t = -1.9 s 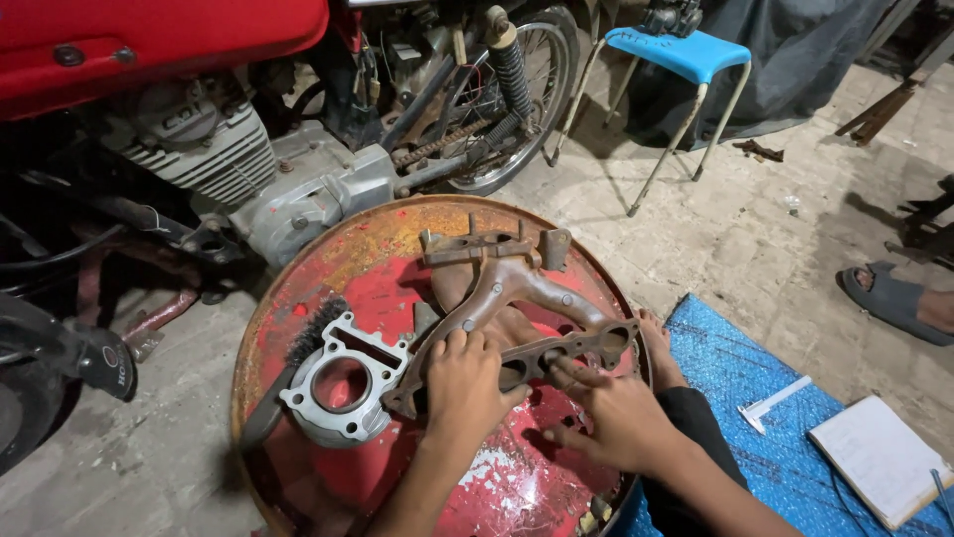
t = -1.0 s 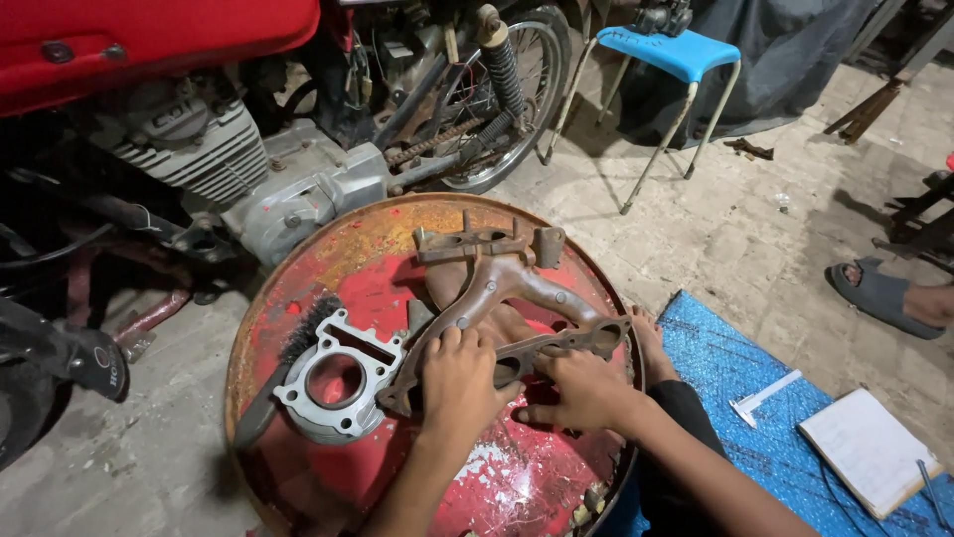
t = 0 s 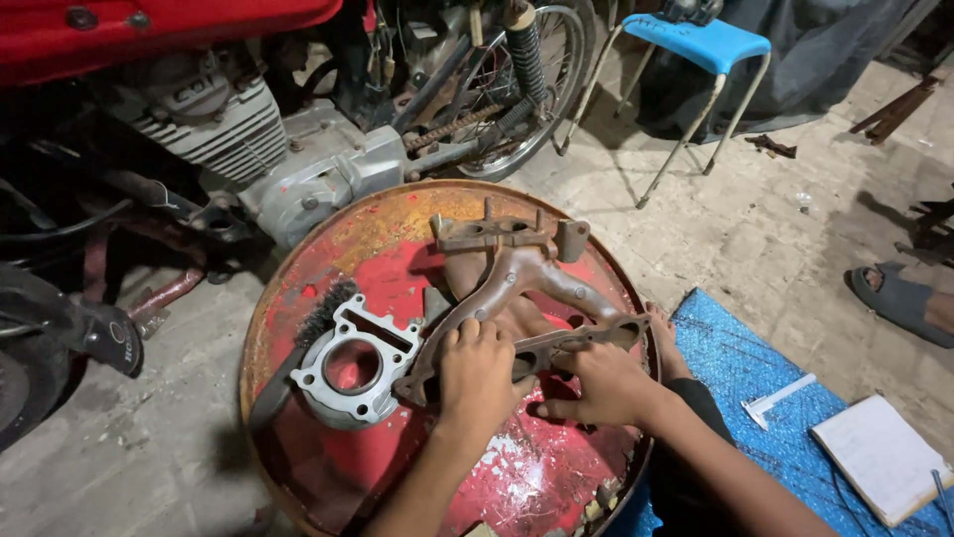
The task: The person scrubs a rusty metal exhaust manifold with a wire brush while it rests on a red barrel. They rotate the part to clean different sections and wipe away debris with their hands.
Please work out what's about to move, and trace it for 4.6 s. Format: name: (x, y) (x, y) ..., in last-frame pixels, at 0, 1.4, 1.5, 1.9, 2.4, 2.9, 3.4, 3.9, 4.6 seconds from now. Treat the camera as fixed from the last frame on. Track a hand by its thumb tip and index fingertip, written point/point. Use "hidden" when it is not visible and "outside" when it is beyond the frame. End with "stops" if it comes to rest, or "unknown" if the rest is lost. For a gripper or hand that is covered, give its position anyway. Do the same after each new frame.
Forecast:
small dark piece of sandpaper: hidden (568, 349) (572, 349) (567, 348) (553, 353) (539, 358) (524, 364) (531, 364) (527, 358)
left hand: (529, 381)/(501, 345) (535, 381)/(500, 346) (535, 381)/(500, 346) (533, 380)/(500, 346) (535, 382)/(500, 342) (519, 397)/(503, 348) (492, 375)/(498, 350) (501, 389)/(497, 344) (494, 377)/(499, 346)
right hand: (543, 417)/(568, 384) (567, 399)/(568, 375) (570, 396)/(575, 376) (558, 403)/(559, 374) (563, 418)/(568, 378) (561, 418)/(574, 386) (533, 446)/(526, 384) (507, 437)/(519, 400) (523, 449)/(527, 366)

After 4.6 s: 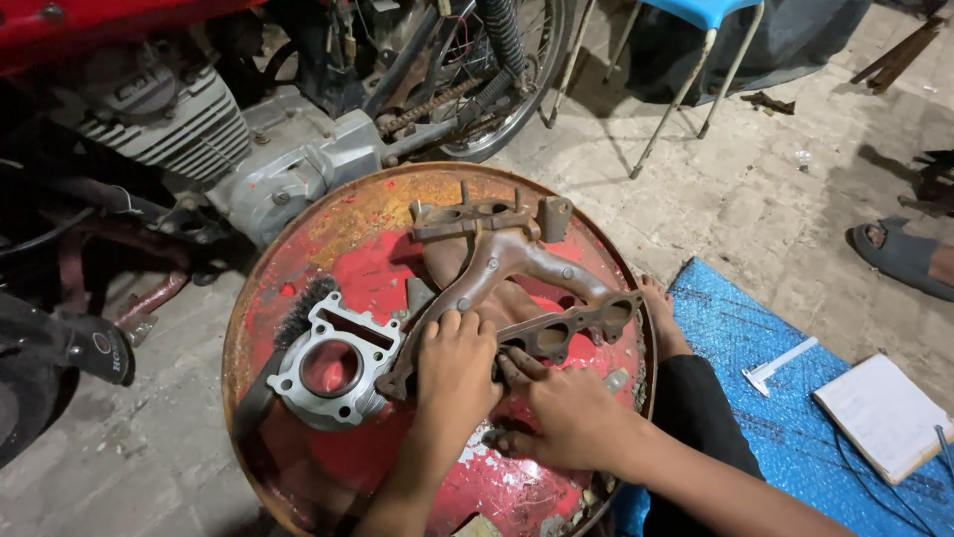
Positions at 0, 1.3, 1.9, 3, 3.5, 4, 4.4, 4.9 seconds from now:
right hand: (510, 442)/(510, 357) (495, 405)/(524, 388) (498, 404)/(528, 385) (495, 422)/(523, 400) (498, 426)/(509, 386) (498, 419)/(520, 394) (494, 428)/(514, 384) (494, 434)/(522, 385)

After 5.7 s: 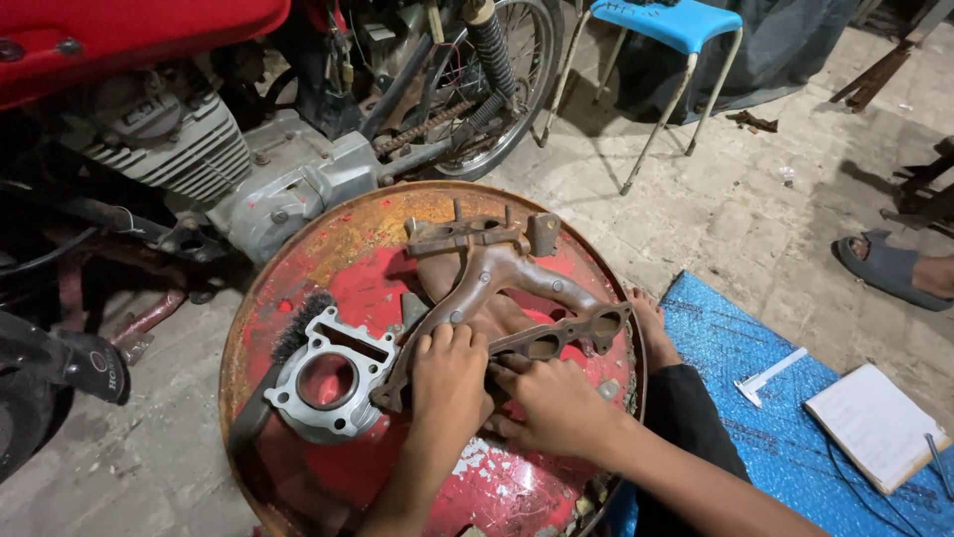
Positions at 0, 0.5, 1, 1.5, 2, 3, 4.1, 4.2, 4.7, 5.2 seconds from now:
left hand: (465, 372)/(475, 349) (476, 384)/(475, 348) (471, 381)/(473, 351) (464, 376)/(473, 350) (468, 377)/(474, 350) (469, 377)/(473, 351) (480, 385)/(475, 350) (480, 383)/(475, 351) (474, 380)/(474, 353) (484, 384)/(475, 349)
right hand: (499, 423)/(495, 369) (502, 447)/(508, 397) (490, 445)/(511, 407) (485, 442)/(514, 411) (487, 440)/(497, 377) (493, 445)/(514, 418) (490, 435)/(507, 397) (490, 428)/(505, 392) (492, 424)/(506, 392) (489, 429)/(505, 403)

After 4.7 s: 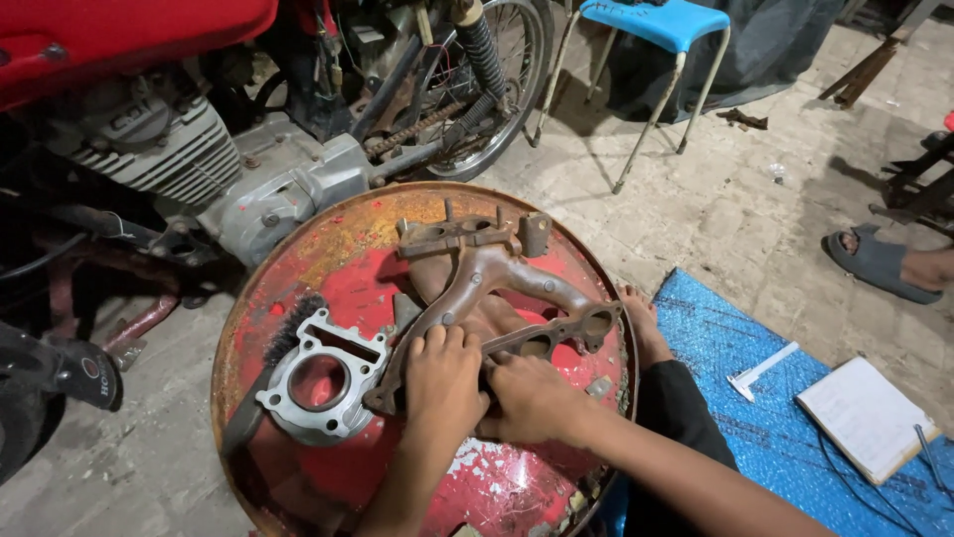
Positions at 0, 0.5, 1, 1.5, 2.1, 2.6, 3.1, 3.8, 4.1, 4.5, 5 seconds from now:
right hand: (485, 423)/(500, 392) (482, 428)/(498, 402) (484, 452)/(496, 401) (490, 461)/(509, 415) (501, 450)/(503, 376) (484, 427)/(513, 409) (580, 330)/(584, 321) (482, 436)/(472, 408) (466, 460)/(470, 372) (471, 456)/(478, 414) (463, 450)/(464, 377)

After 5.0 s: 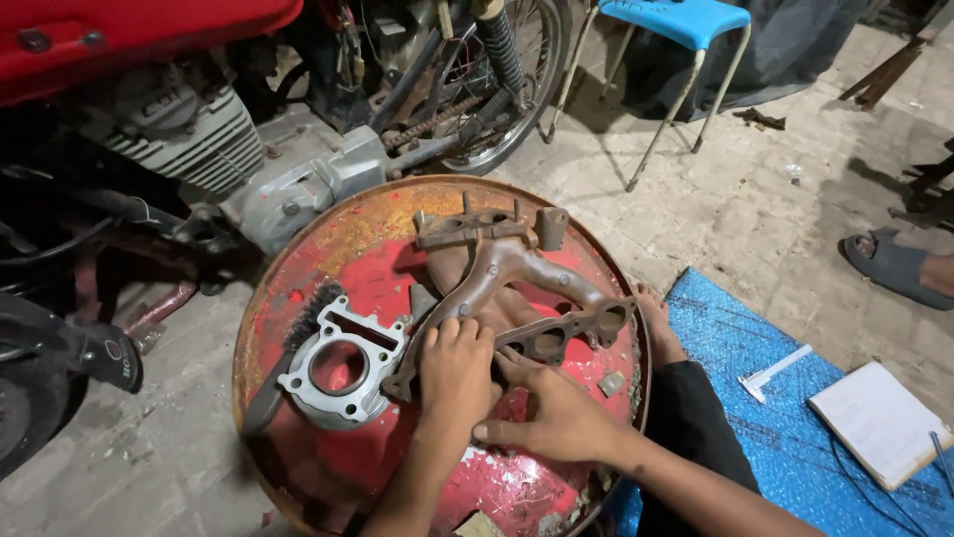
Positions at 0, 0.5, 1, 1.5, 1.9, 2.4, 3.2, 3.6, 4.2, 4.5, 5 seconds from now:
rusty exhaust manifold: (498, 272) (499, 271) (499, 273) (505, 274) (506, 276) (501, 278) (498, 279) (505, 278) (511, 288) (505, 288) (504, 284)
left hand: (479, 369)/(483, 345) (486, 373)/(484, 343) (483, 371)/(483, 344) (482, 370)/(490, 349) (485, 373)/(485, 344) (485, 372)/(479, 341) (482, 372)/(476, 332) (495, 385)/(479, 340) (494, 414)/(480, 363) (494, 417)/(474, 367) (489, 412)/(468, 362)
right hand: (485, 437)/(484, 367) (488, 435)/(503, 399) (499, 432)/(508, 374) (503, 427)/(514, 365) (504, 414)/(521, 373) (508, 378)/(505, 350) (519, 376)/(506, 350) (514, 393)/(502, 353) (528, 453)/(537, 426) (523, 446)/(543, 410) (507, 454)/(526, 410)

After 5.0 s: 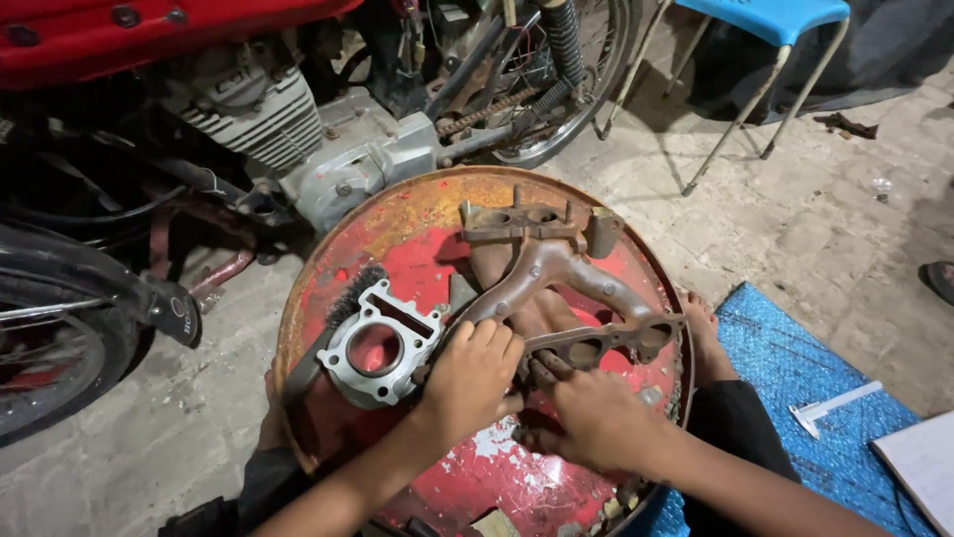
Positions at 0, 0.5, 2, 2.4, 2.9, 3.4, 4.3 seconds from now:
right hand: (533, 440)/(556, 400) (524, 425)/(539, 398) (532, 434)/(534, 401) (529, 421)/(527, 369) (520, 434)/(530, 376) (523, 429)/(533, 379) (523, 420)/(538, 386)

